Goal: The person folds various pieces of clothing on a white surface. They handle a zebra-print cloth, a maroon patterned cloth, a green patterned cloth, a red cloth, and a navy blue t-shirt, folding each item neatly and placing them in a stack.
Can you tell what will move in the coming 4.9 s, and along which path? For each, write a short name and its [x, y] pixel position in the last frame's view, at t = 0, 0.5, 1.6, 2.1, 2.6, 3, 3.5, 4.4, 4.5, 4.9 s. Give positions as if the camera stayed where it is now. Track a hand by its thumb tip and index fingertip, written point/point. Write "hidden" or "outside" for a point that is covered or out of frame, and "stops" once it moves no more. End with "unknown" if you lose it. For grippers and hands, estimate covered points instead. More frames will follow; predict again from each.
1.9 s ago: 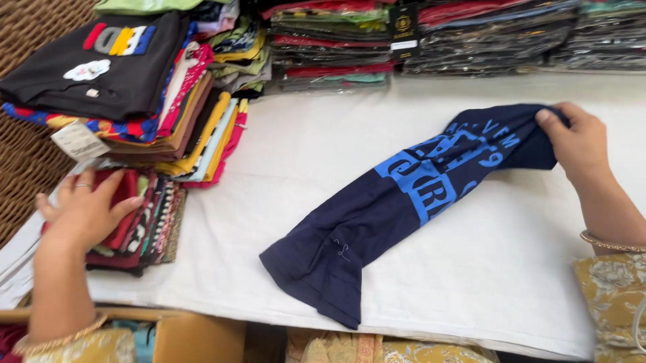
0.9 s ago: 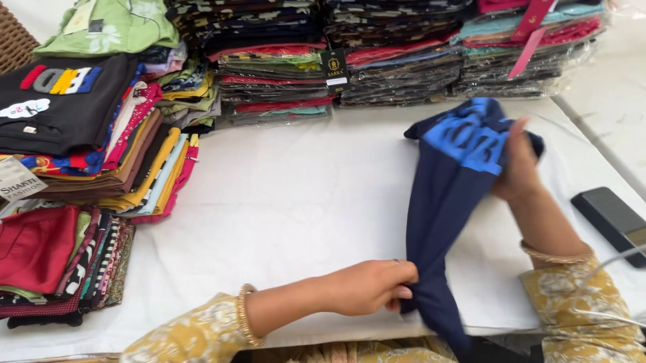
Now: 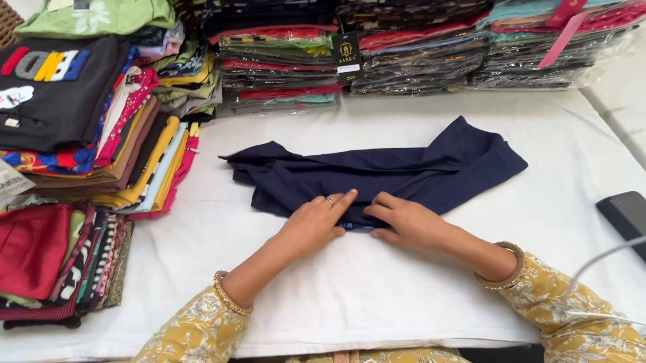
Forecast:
navy blue printed t-shirt: [373, 182] [368, 188] [406, 85] [374, 201] [375, 213] [368, 209] [374, 191] [377, 213] [379, 212] [374, 194]
left hand: [346, 237]/[357, 195] [309, 245]/[311, 228] [212, 107]/[229, 79] [240, 297]/[262, 271] [324, 191]/[326, 164] [241, 138]/[227, 131] [249, 102]/[249, 97] [331, 157]/[328, 134] [312, 147]/[307, 126] [324, 152]/[312, 132]
right hand: [375, 236]/[368, 212] [512, 153]/[505, 146] [584, 73]/[589, 61] [563, 251]/[551, 240] [400, 190]/[386, 167] [450, 122]/[453, 110] [469, 101]/[478, 88] [424, 143]/[425, 123] [448, 131]/[454, 112] [440, 135]/[450, 116]

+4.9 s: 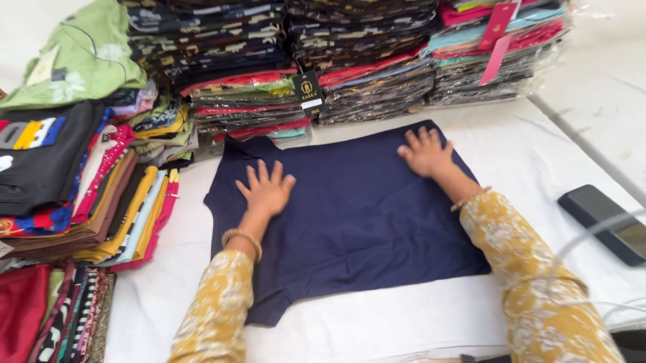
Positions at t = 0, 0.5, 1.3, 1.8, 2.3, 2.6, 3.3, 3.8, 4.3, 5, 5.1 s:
navy blue printed t-shirt: [345, 214] [346, 216] [343, 217] [347, 217] [343, 201] [339, 201] [334, 200] [320, 205] [334, 200] stops
left hand: [292, 180]/[280, 163] [273, 286]/[278, 249] [191, 351]/[223, 309] [217, 284]/[222, 283] [211, 261]/[216, 238] [208, 289]/[213, 282] [213, 274]/[227, 238] [213, 260]/[222, 228] [216, 255]/[210, 247] [266, 255]/[265, 227] [266, 252]/[265, 226]
right hand: [398, 152]/[406, 134] [460, 231]/[456, 204] [524, 272]/[512, 263] [503, 237]/[496, 232] [478, 211]/[469, 202] [475, 218]/[471, 202] [461, 190]/[464, 167] [278, 284]/[258, 265] [280, 201]/[279, 200] [395, 228]/[390, 200] [437, 208]/[435, 184]

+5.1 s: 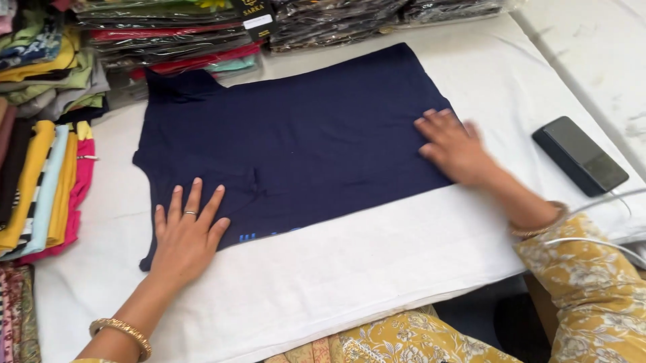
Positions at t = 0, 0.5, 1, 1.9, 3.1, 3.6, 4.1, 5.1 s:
navy blue printed t-shirt: [303, 151] [303, 155] [313, 157] [314, 163] [325, 175] [326, 171] [322, 171] [337, 173]
left hand: [228, 220]/[222, 188] [257, 191]/[243, 159] [235, 137]/[211, 115] [166, 99]/[155, 86] [187, 178]/[180, 142] [139, 172]/[128, 158] [172, 158]/[162, 149] [122, 140]/[121, 139]
right hand: [422, 152]/[418, 124] [388, 161]/[381, 132] [339, 110]/[335, 86] [401, 70]/[403, 58] [440, 113]/[428, 104] [439, 108]/[429, 101] [462, 98]/[452, 94] [447, 105]/[442, 101]

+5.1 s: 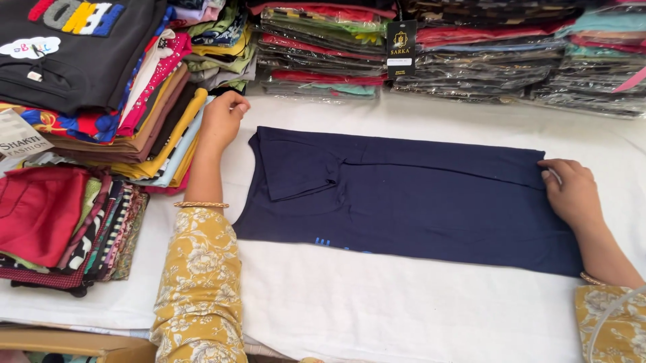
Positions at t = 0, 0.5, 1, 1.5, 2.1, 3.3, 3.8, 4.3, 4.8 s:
navy blue printed t-shirt: [404, 200] [404, 203] [397, 191] [408, 193] [401, 200] [397, 195] [405, 198] [390, 193] [388, 192]
left hand: [244, 105]/[243, 104] [271, 153]/[277, 132] [329, 158]/[332, 130] [325, 169]/[334, 135] [324, 178]/[330, 142] [255, 123]/[258, 90] [266, 130]/[270, 125] [387, 213]/[403, 184] [553, 282]/[560, 255]
right hand: [546, 173]/[541, 167] [545, 174]/[541, 169] [542, 184]/[537, 167] [562, 179]/[549, 172] [432, 174]/[438, 146] [535, 164]/[536, 150] [535, 166]/[537, 154] [538, 171]/[544, 152] [531, 165]/[542, 144]

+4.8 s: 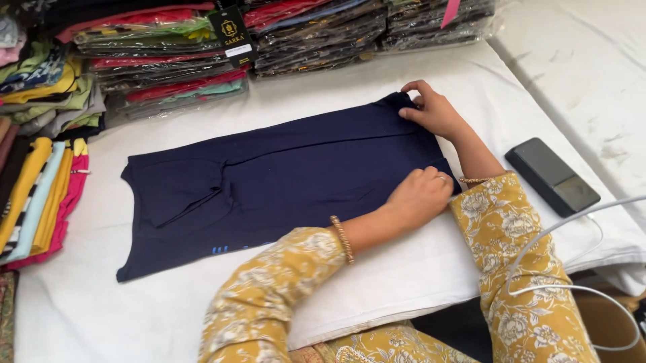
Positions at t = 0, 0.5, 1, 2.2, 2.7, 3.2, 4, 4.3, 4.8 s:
navy blue printed t-shirt: [293, 179] [276, 181] [268, 179] [210, 201] [211, 199] [186, 139] [310, 148] [311, 149] [313, 155]
left hand: [446, 207]/[445, 183] [395, 186]/[389, 168] [398, 209]/[405, 191] [136, 260]/[124, 252] [147, 260]/[130, 261] [23, 184]/[12, 162] [221, 189]/[249, 161] [223, 180]/[231, 164] [264, 192]/[266, 173]
right hand: [403, 113]/[406, 91] [374, 111]/[373, 86] [382, 115]/[366, 107] [146, 144]/[134, 135] [145, 159]/[140, 147] [276, 62]/[258, 23] [387, 174]/[379, 156] [392, 150]/[386, 144] [373, 157]/[373, 150]

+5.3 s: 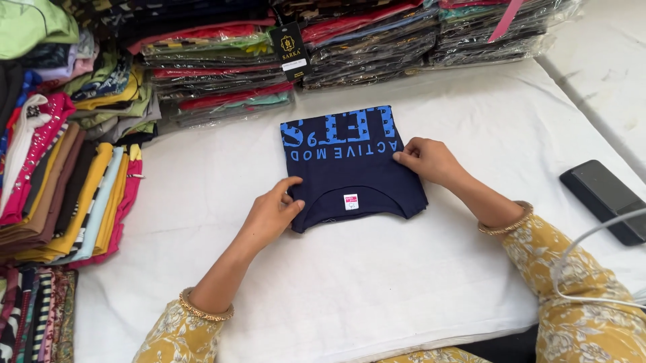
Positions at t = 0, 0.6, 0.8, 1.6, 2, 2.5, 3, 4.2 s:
navy blue printed t-shirt: [348, 166] [344, 166] [344, 166] [347, 163] [348, 164] [349, 157] [348, 163] [282, 207]
left hand: [302, 202]/[298, 183] [300, 204]/[298, 192] [296, 192]/[296, 171] [297, 187]/[289, 186] [296, 191]/[286, 183] [301, 184]/[292, 179] [284, 169]/[289, 168] [113, 131]/[111, 91]
right hand: [397, 156]/[406, 158] [395, 147]/[398, 141] [371, 146]/[368, 123] [386, 123]/[383, 116] [382, 135]/[398, 120] [402, 169]/[409, 146] [417, 154]/[408, 155] [376, 89]/[364, 63]

